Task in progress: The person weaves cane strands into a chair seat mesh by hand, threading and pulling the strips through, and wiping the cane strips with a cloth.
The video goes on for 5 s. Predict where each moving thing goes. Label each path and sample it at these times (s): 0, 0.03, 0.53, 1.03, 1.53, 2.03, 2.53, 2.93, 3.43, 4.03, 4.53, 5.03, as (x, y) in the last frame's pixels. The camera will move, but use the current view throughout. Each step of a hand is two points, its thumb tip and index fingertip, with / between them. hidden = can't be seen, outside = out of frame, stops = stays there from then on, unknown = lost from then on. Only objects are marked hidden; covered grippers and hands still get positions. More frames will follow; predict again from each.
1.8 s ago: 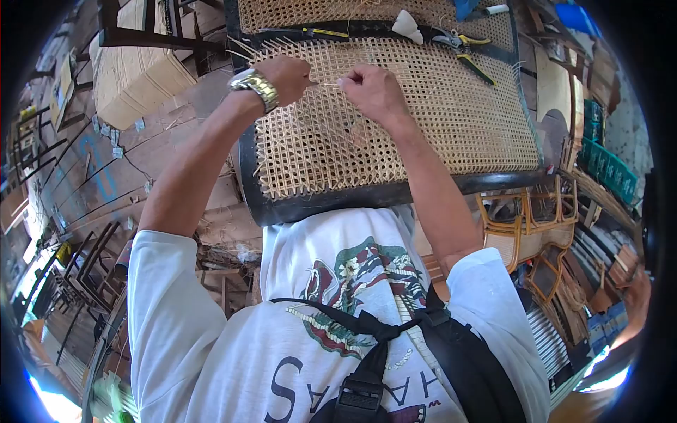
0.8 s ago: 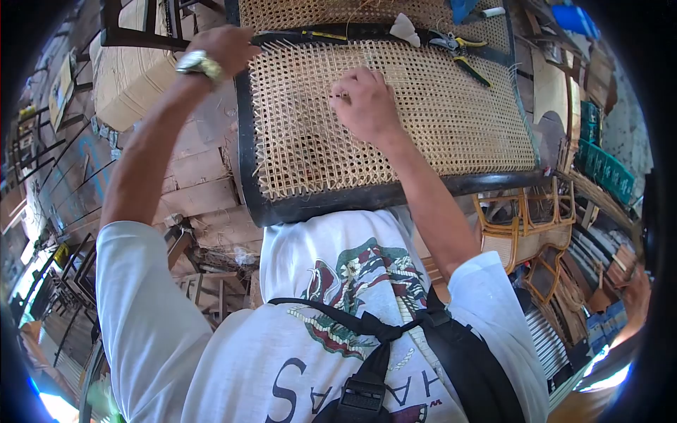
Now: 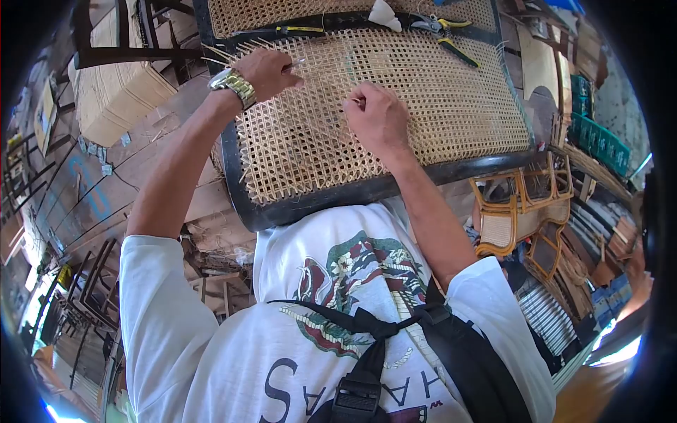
small metal weaving tool: (295, 65) (293, 65) (255, 44) (179, 39) (277, 85) hidden hidden hidden (278, 75) hidden hidden hidden
thin cane weaving strand: hidden hidden hidden (259, 33) (304, 80) (304, 76) (297, 75) (231, 35) (293, 72) (293, 73) (290, 71) (233, 36)
left hand: (302, 83)/(276, 76) (303, 83)/(274, 76) (263, 60)/(239, 60) (192, 39)/(166, 55) (274, 80)/(265, 79) (286, 79)/(278, 81) (296, 79)/(272, 85) (196, 32)/(172, 39) (275, 73)/(263, 74) (283, 76)/(269, 78) (291, 76)/(267, 79) (212, 25)/(186, 38)
right hand: (351, 104)/(355, 102) (350, 103)/(354, 102) (348, 113)/(352, 107) (289, 48)/(285, 54) (320, 71)/(323, 74) (316, 70)/(321, 74) (306, 77)/(308, 77) (262, 60)/(265, 61) (314, 68)/(318, 73) (306, 74)/(310, 80) (292, 77)/(299, 74) (247, 44)/(246, 49)

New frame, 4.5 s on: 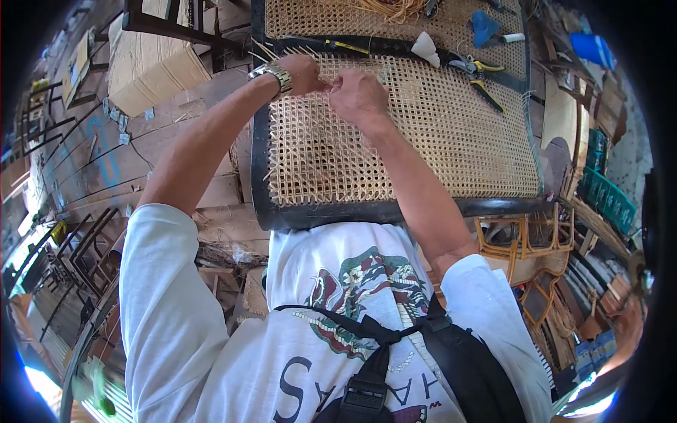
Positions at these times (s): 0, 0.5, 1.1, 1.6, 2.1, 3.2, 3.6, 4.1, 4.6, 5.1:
thin cane weaving strand: (331, 85) (291, 39) (329, 80) (327, 83) (290, 43) (320, 77) (316, 74) (311, 71) (309, 70) (304, 69)
left hand: (331, 89)/(307, 86) (277, 24)/(248, 29) (310, 74)/(302, 74) (321, 80)/(299, 88) (275, 35)/(247, 38) (315, 75)/(297, 85) (257, 44)/(237, 42) (298, 68)/(288, 65) (306, 69)/(290, 78) (174, 38)/(163, 47)
right hand: (332, 90)/(339, 89) (303, 51)/(299, 55) (347, 77)/(348, 83) (330, 86)/(334, 89) (300, 48)/(297, 51) (322, 81)/(330, 85) (294, 60)/(304, 61) (324, 73)/(331, 78) (312, 76)/(319, 77) (299, 83)/(309, 72)

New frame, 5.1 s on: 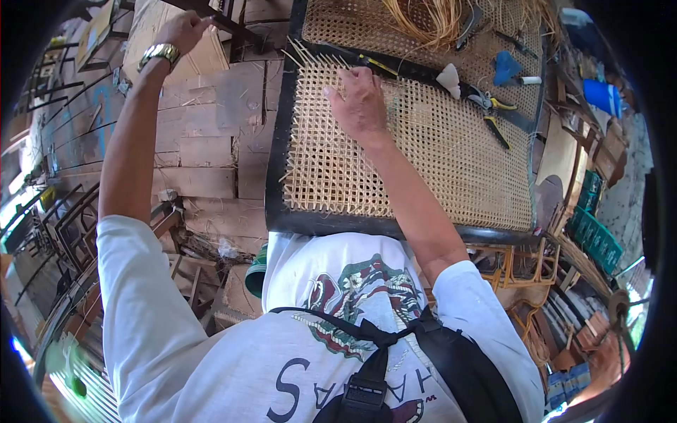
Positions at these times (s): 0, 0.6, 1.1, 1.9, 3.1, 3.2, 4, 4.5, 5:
small metal weaving tool: hidden hidden hidden hidden hidden hidden hidden (299, 64) (254, 14)
thin cane weaving strand: (334, 78) (328, 76) (344, 76) (334, 78) (333, 70) (334, 70) (327, 71) (323, 71) (320, 69)
left hand: (212, 19)/(198, 26) (317, 72)/(304, 69) (325, 72)/(315, 69) (335, 77)/(309, 82) (315, 62)/(308, 62) (318, 64)/(311, 64) (221, 4)/(205, 15) (314, 77)/(301, 64) (260, 25)/(251, 30)
right hand: (328, 92)/(339, 83) (340, 72)/(346, 77) (358, 79)/(361, 84) (337, 80)/(344, 81) (341, 73)/(345, 78) (341, 74)/(345, 79) (325, 83)/(335, 75) (331, 73)/(338, 73) (324, 71)/(328, 63)

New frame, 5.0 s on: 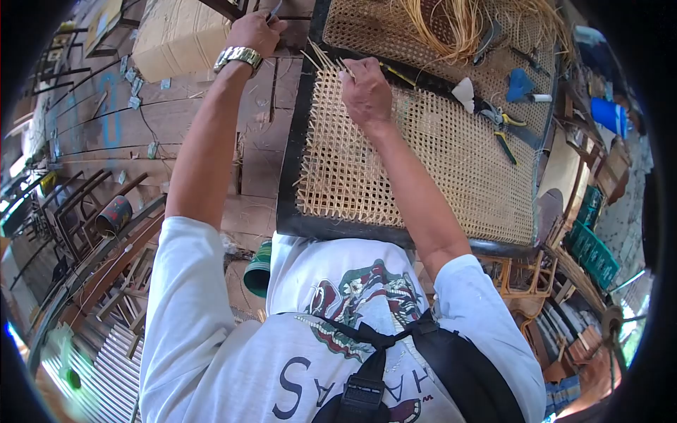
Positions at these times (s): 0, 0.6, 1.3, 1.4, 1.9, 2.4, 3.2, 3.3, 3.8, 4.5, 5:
small metal weaving tool: (275, 12) (323, 72) (316, 69) hidden hidden hidden (294, 38) (292, 41) (283, 209) (269, 201) (418, 130)
yellow-handled pliers: (502, 125) (502, 125) (502, 125) (502, 125) (502, 125) (502, 125) (502, 125) (502, 125) (502, 125) (500, 126) (514, 134)
left hand: (280, 23)/(270, 28) (322, 75)/(312, 75) (329, 73)/(315, 74) (328, 74)/(314, 75) (319, 60)/(305, 65) (313, 42)/(296, 52) (326, 52)/(299, 47) (315, 50)/(287, 47) (304, 202)/(286, 189) (302, 194)/(281, 184) (414, 141)/(402, 129)
right hand: (343, 76)/(346, 68) (341, 64)/(346, 64) (352, 75)/(357, 77) (349, 75)/(353, 77) (341, 70)/(348, 73) (342, 78)/(349, 72) (457, 195)/(476, 186) (438, 191)/(461, 180) (469, 199)/(483, 177) (501, 146)/(513, 123) (496, 179)/(511, 166)

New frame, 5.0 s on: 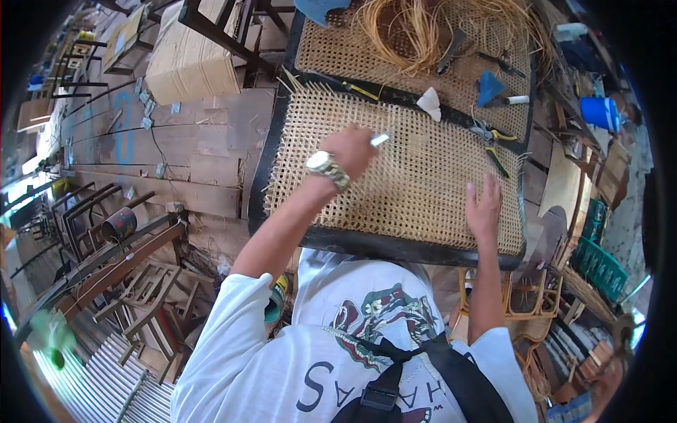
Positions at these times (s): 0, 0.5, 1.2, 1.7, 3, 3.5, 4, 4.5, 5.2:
small metal weaving tool: (379, 140) (264, 176) (281, 131) (296, 180) (454, 86) (423, 65) hidden hidden hidden
bundle of cane strands: (402, 32) (402, 32) (402, 32) (402, 32) (457, 45) (454, 44) (420, 26) (449, 58) (449, 58)
long single cane strip: hidden hidden hidden hidden hidden hidden (276, 145) (305, 217) (328, 272)
left hand: (375, 150)/(365, 141) (279, 182)/(274, 167) (297, 144)/(276, 133) (302, 174)/(294, 173) (480, 90)/(473, 87) (451, 70)/(439, 70) (263, 211)/(259, 214) (276, 283)/(273, 282) (249, 251)/(244, 247)
right hand: (470, 185)/(487, 170) (410, 146)/(426, 126) (498, 172)/(515, 166) (411, 124)/(411, 106) (446, 111)/(437, 101) (427, 110)/(420, 106) (420, 62)/(414, 63) (434, 89)/(439, 62) (406, 297)/(410, 294)

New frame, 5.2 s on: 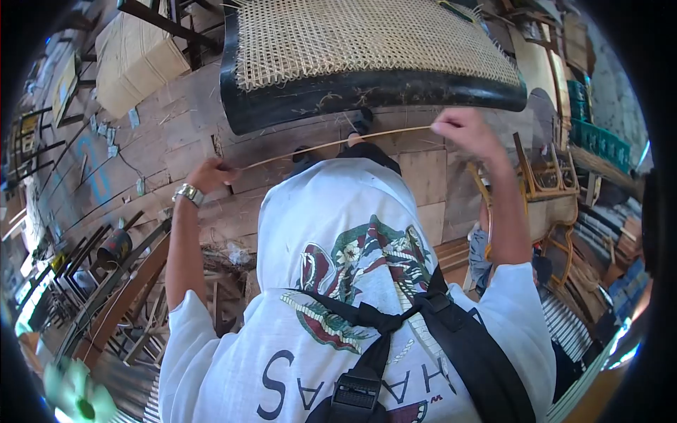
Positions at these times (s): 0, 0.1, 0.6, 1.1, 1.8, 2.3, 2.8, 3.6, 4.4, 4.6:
small metal weaving tool: hidden hidden (195, 152) (248, 103) (374, 32) (337, 3) (295, 47) (310, 167) hidden hidden
long single cane strip: (334, 143) (345, 139) (349, 139) (350, 135) (390, 13) (358, 2) (287, 22) (354, 111) (352, 138) hidden
small white cloth: outside outside outside outside outside outside outside (324, 145) (516, 71) hidden
left hand: (239, 171)/(234, 174) (229, 169)/(223, 173) (218, 159)/(211, 163) (178, 146)/(171, 149) (400, 29)/(397, 38) outside/(356, 2) (321, 32)/(321, 39) (329, 161)/(325, 161) (208, 224)/(207, 230) (184, 280)/(183, 282)
right hand: (435, 129)/(438, 130) (470, 131)/(474, 133) (498, 143)/(502, 147) (498, 159)/(500, 163) (411, 27)/(405, 28) outside outside (332, 137)/(320, 134) (524, 69)/(511, 65) (607, 113)/(603, 103)

